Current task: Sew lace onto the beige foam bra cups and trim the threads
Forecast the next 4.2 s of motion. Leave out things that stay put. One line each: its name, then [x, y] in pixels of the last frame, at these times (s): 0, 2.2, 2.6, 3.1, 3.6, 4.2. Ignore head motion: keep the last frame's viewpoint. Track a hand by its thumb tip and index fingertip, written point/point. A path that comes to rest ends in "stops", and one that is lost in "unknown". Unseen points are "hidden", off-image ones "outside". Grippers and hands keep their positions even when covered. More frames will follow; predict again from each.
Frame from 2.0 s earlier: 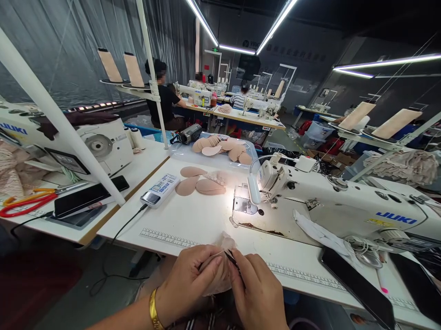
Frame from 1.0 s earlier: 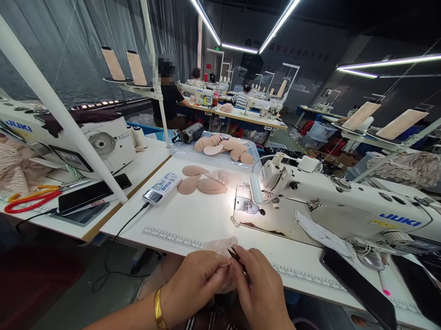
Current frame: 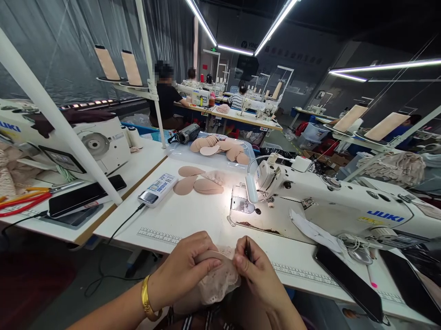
black thread snips: [248, 249] [268, 238] [235, 260] [233, 261] [234, 262] [236, 264]
beige foam bra cup: [212, 259] [204, 291] [209, 288] stops
left hand: [217, 258]/[215, 269] [223, 260]/[219, 262] [225, 255]/[225, 256] [222, 253]/[227, 254] [223, 254]/[220, 260] [225, 253]/[222, 257]
right hand: [233, 256]/[240, 264] [264, 243]/[263, 232] [231, 262]/[229, 242] [229, 263]/[222, 246] unknown

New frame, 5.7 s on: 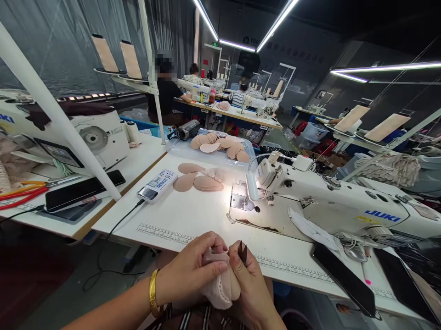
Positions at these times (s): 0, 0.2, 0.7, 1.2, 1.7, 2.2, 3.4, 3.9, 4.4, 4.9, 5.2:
black thread snips: [243, 253] [243, 259] [239, 260] [231, 258] [244, 268] [253, 259] [266, 238] stops
sheer pale lace piece: [218, 287] [208, 291] [213, 276] [213, 273] [214, 284] [214, 262] [219, 270] [211, 261] [215, 276] stops
beige foam bra cup: [231, 280] [224, 270] [213, 260] [211, 260] [216, 268] [226, 255] [208, 246] [204, 240] [210, 248] stops
left hand: [225, 263]/[218, 262] [224, 258]/[218, 260] [224, 256]/[220, 259] [224, 260]/[221, 263] [224, 256]/[220, 261] [211, 234]/[217, 227] [217, 245]/[224, 238] [215, 235]/[217, 231] [219, 243]/[223, 237] [219, 240]/[221, 235] [217, 240]/[218, 237]
right hand: [233, 251]/[232, 264] [234, 257]/[233, 255] [237, 263]/[234, 255] [234, 264]/[230, 256] [234, 263]/[233, 265] [242, 253]/[239, 267] [244, 248]/[245, 240] [238, 267]/[225, 266] [243, 253]/[239, 261] [242, 255]/[239, 262] [243, 257]/[238, 258]

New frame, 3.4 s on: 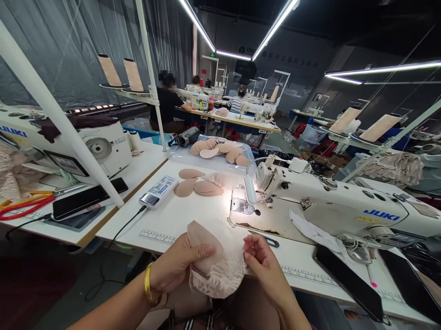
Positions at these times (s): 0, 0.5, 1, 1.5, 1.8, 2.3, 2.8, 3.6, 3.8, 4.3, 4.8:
sheer pale lace piece: [219, 273] [212, 265] [215, 279] [215, 282] [216, 280] [215, 282] [215, 285] [214, 289] [216, 294] [201, 295] [193, 293]
beige foam bra cup: [208, 249] [204, 243] [209, 251] [209, 253] [209, 251] [209, 253] [212, 255] [212, 258] [213, 258] [211, 266] [204, 270]
left hand: [217, 248]/[223, 241] [214, 237]/[216, 234] [218, 245]/[222, 240] [218, 243]/[221, 239] [216, 243]/[218, 241] [220, 250]/[221, 250] [222, 252]/[221, 247] [224, 261]/[226, 256] [228, 265]/[231, 263] [223, 250]/[216, 259] [211, 231]/[209, 249]
right hand: [245, 251]/[245, 244] [238, 270]/[225, 270] [242, 256]/[239, 264] [242, 258]/[239, 265] [242, 260]/[238, 260] [238, 260]/[235, 261] [246, 254]/[241, 263] [243, 269]/[239, 277] [239, 283]/[234, 292] [239, 284]/[240, 297] unknown

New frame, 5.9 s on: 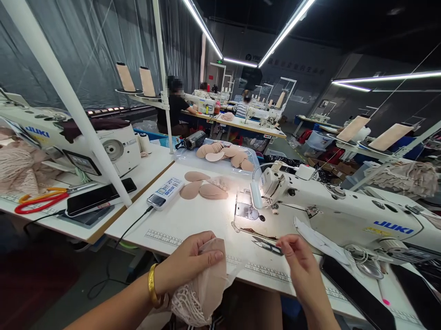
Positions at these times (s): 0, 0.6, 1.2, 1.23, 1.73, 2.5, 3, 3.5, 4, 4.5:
sheer pale lace piece: [200, 295] [227, 256] [229, 276] [230, 275] [233, 277] [226, 284] hidden hidden hidden hidden
beige foam bra cup: [212, 278] [240, 250] [228, 253] [224, 260] [216, 253] [216, 261] [217, 277] [218, 296] [209, 298] [224, 289]
left hand: [228, 254]/[211, 258] [221, 254]/[218, 256] [228, 268]/[224, 274] [227, 266]/[222, 273] [224, 256]/[219, 249] [226, 256]/[220, 250] [227, 255]/[227, 237] [232, 263]/[225, 267] [231, 258]/[228, 268] [229, 245]/[229, 261]
right hand: [277, 246]/[276, 250] [253, 251]/[248, 245] [240, 265]/[245, 247] [242, 263]/[246, 249] [246, 260]/[243, 250] [240, 260]/[237, 263] unknown

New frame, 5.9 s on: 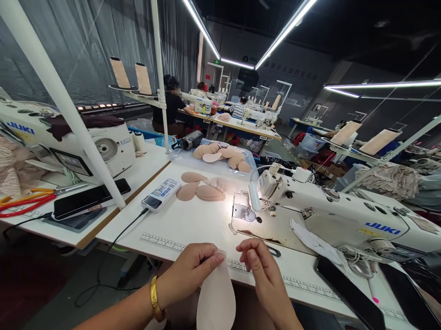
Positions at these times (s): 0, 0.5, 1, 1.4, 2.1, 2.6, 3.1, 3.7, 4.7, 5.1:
sheer pale lace piece: hidden [187, 285] [165, 297] [162, 290] [183, 272] [138, 282] [168, 249] [206, 246] [210, 230] [210, 230]
beige foam bra cup: [216, 298] [230, 289] [240, 280] [248, 273] [217, 273] [256, 281] [222, 159] stops
beige foam bra cup: [210, 193] [210, 193] [210, 193] [210, 193] [210, 193] [210, 193] [210, 193] [210, 193] [213, 193] [212, 181]
left hand: [225, 253]/[206, 269] [206, 260]/[204, 271] [189, 276]/[182, 292] [197, 249]/[192, 267] [199, 247]/[185, 258] [166, 231]/[165, 251] [188, 206]/[189, 217] [201, 231]/[197, 242] [216, 197]/[215, 196] [215, 175]/[216, 179]
right hand: [244, 254]/[238, 255] [221, 263]/[229, 272] unknown

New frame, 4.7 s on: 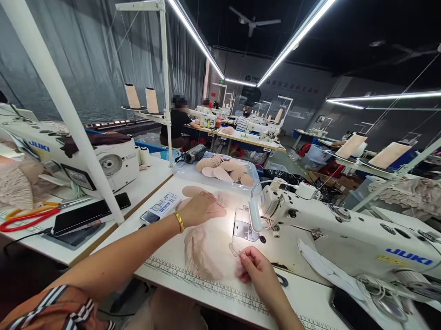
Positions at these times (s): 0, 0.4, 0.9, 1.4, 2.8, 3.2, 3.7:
sheer pale lace piece: [209, 251] [209, 251] [209, 262] [212, 218] [217, 229] [222, 221] [223, 219]
beige foam bra cup: [214, 209] [215, 196] [224, 258] [225, 234] [238, 232] [240, 223] [239, 220]
left hand: [216, 215]/[216, 213] [215, 191]/[216, 195] [231, 261]/[239, 248] [217, 250]/[214, 256] [240, 241]/[237, 250] [245, 236]/[244, 241] [244, 233]/[242, 238]
right hand: [241, 252]/[241, 264] [248, 248]/[244, 257] [240, 262]/[240, 263] [244, 247]/[235, 251] [261, 250]/[250, 250] [259, 245]/[251, 244] [260, 244]/[257, 252]

